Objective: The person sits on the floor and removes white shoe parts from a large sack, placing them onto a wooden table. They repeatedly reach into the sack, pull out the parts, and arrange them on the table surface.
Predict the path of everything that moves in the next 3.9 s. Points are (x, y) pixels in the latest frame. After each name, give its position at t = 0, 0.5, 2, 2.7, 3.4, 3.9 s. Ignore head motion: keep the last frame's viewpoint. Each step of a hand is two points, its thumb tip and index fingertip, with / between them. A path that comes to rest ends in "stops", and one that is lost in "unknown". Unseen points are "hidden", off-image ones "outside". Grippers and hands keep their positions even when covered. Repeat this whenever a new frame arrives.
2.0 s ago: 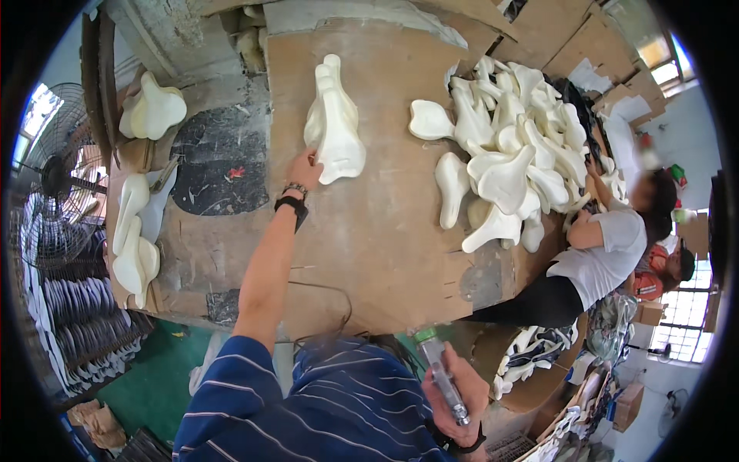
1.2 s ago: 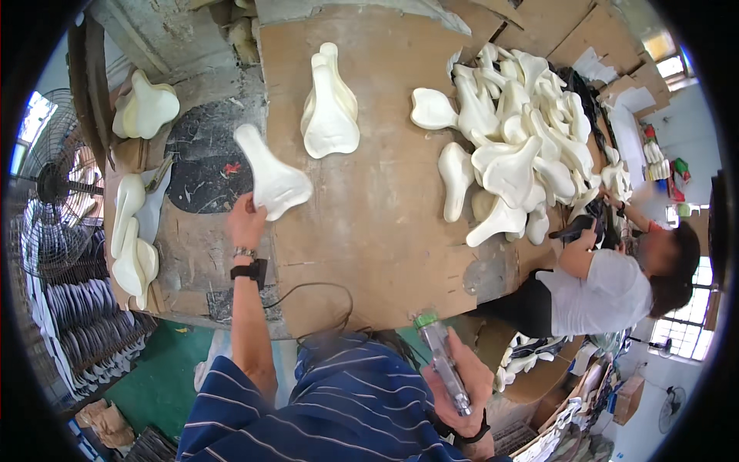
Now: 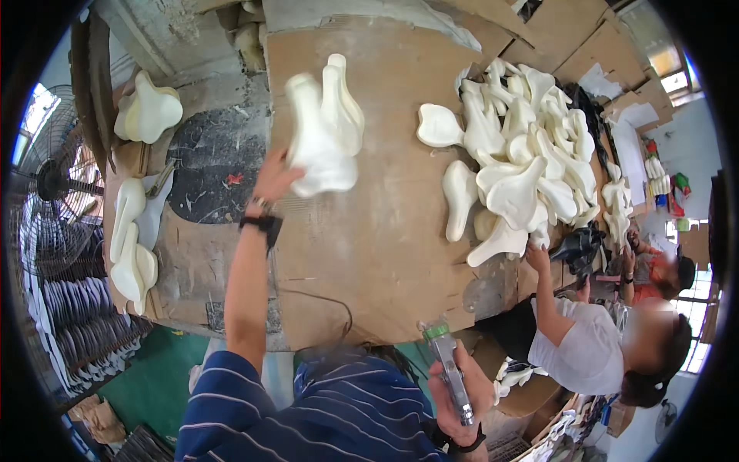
small stack of white foam saddles: (318, 150) (297, 195) hidden hidden hidden hidden
white foam saddle: (348, 102) (348, 102) (331, 107) (375, 141) hidden hidden
metal spray gun with hose: (449, 370) (442, 363) (397, 312) (397, 312) (394, 307) (380, 318)
left hand: (301, 172)/(292, 151) (281, 213)/(265, 195) (310, 128)/(291, 106) (351, 161)/(335, 139) (399, 341)/(408, 322) (360, 369)/(357, 355)
right hand: (431, 376)/(451, 343) (426, 372)/(443, 338) (392, 322)/(398, 309) (396, 321)/(401, 304) (397, 313)/(401, 301) (375, 327)/(380, 309)

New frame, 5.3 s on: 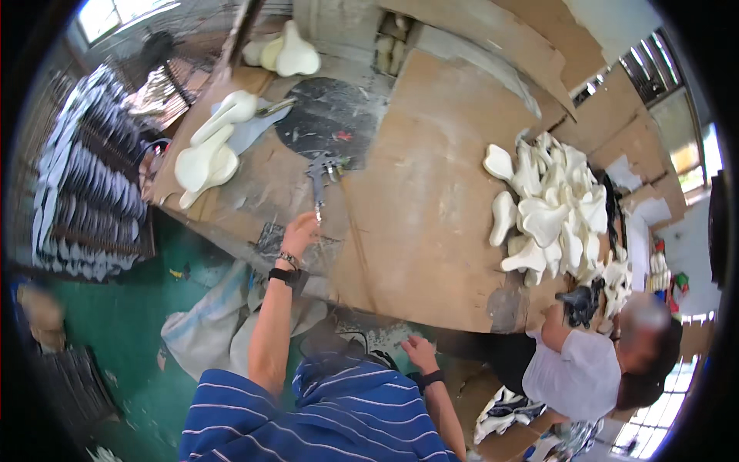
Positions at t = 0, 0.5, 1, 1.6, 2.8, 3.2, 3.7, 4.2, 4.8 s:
large woven sack with blue stripes: (225, 323) (225, 323) (225, 323) (225, 323) (239, 345) (235, 342) (232, 341) (229, 337) (234, 344)
left hand: (313, 222)/(314, 215) (266, 412)/(265, 413) (267, 422)/(270, 420) (273, 437)/(274, 433) (257, 375)/(255, 371) (257, 375)/(252, 369) (217, 377)/(217, 374) (199, 380)/(197, 382) (202, 384)/(206, 386)
right hand: (400, 342)/(407, 338) (390, 336)/(397, 316) (390, 333)/(395, 309) (371, 357)/(377, 342) (270, 324)/(273, 322) (264, 395)/(262, 394) (236, 321)/(235, 312) (187, 315)/(182, 311) (234, 351)/(226, 343)

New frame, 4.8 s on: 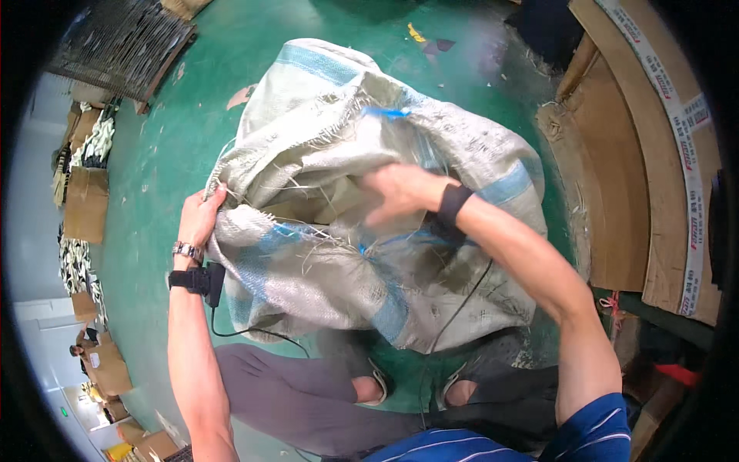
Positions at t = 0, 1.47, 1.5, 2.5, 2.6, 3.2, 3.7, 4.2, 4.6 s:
large woven sack with blue stripes: (375, 208) (341, 231) (338, 225) (322, 236) (322, 233) (332, 230) (347, 238) (349, 248) (356, 249)
left hand: (223, 186)/(225, 197) (198, 229)/(221, 213) (186, 224)/(204, 207) (172, 141)/(182, 127) (172, 137)/(180, 126) (222, 178)/(219, 166) (264, 247)/(250, 232) (250, 231)/(244, 217) (282, 221)/(278, 208)
right hand: (372, 220)/(375, 188) (307, 132)/(329, 120) (296, 118)/(322, 105) (329, 42)/outside (329, 46)/outside (302, 353)/(295, 346) (322, 359)/(328, 357) (355, 351)/(354, 350) (367, 326)/(369, 319)

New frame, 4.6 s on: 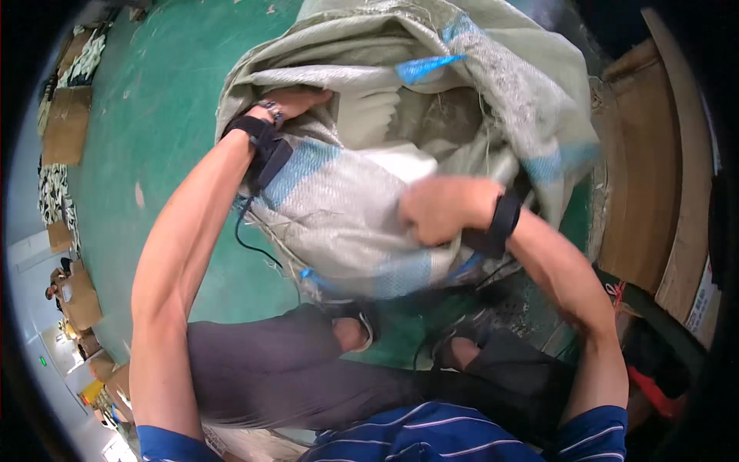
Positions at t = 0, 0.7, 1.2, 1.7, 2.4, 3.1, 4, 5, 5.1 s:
large woven sack with blue stripes: (398, 150) (414, 144) (417, 145) (425, 137) (441, 104) (613, 76) (486, 69) (451, 90) (439, 74)
loose bunch of white foam saddles: (398, 165) (398, 165) (401, 168) (399, 164) (504, 74) hidden hidden hidden hidden
left hand: (332, 94)/(322, 84) (318, 250)/(318, 234) (320, 292)/(306, 268) (319, 295)/(320, 258) (307, 214)/(301, 179) (444, 152)/(464, 124) (466, 152)/(463, 143) (331, 101)/(330, 73) (351, 81)/(344, 62)
right hand: (423, 230)/(420, 225) (384, 191)/(389, 181) (366, 241)/(348, 171) (379, 187)/(365, 151) (483, 145)/(470, 90) unknown

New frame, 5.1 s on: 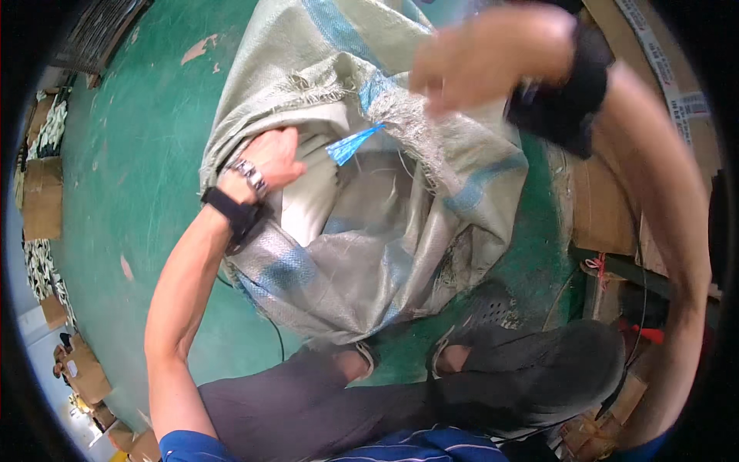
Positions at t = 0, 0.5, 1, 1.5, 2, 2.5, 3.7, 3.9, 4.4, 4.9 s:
large woven sack with blue stripes: (364, 173) (357, 172) (393, 175) stops
long nested stack of white foam saddles: (308, 191) (308, 191) (323, 191) (324, 188) (324, 191) (356, 198) (367, 211) (368, 210) (330, 230) (337, 207)
left hand: (292, 164)/(283, 142) (318, 147)/(320, 137) (336, 151)/(321, 116) (348, 147)/(330, 121) (336, 146)/(324, 106) (359, 149)/(350, 103) (318, 156)/(321, 156) (322, 155)/(327, 154) (260, 188)/(275, 149) (268, 197)/(267, 149)
right hand: (438, 118)/(429, 95) (327, 151)/(327, 151) (347, 228)/(342, 222) (331, 220)/(329, 218) (324, 217)/(332, 216) (325, 165)/(345, 144) (391, 240)/(397, 210) (392, 249)/(395, 219) (348, 247)/(350, 230) (362, 215)/(368, 191)

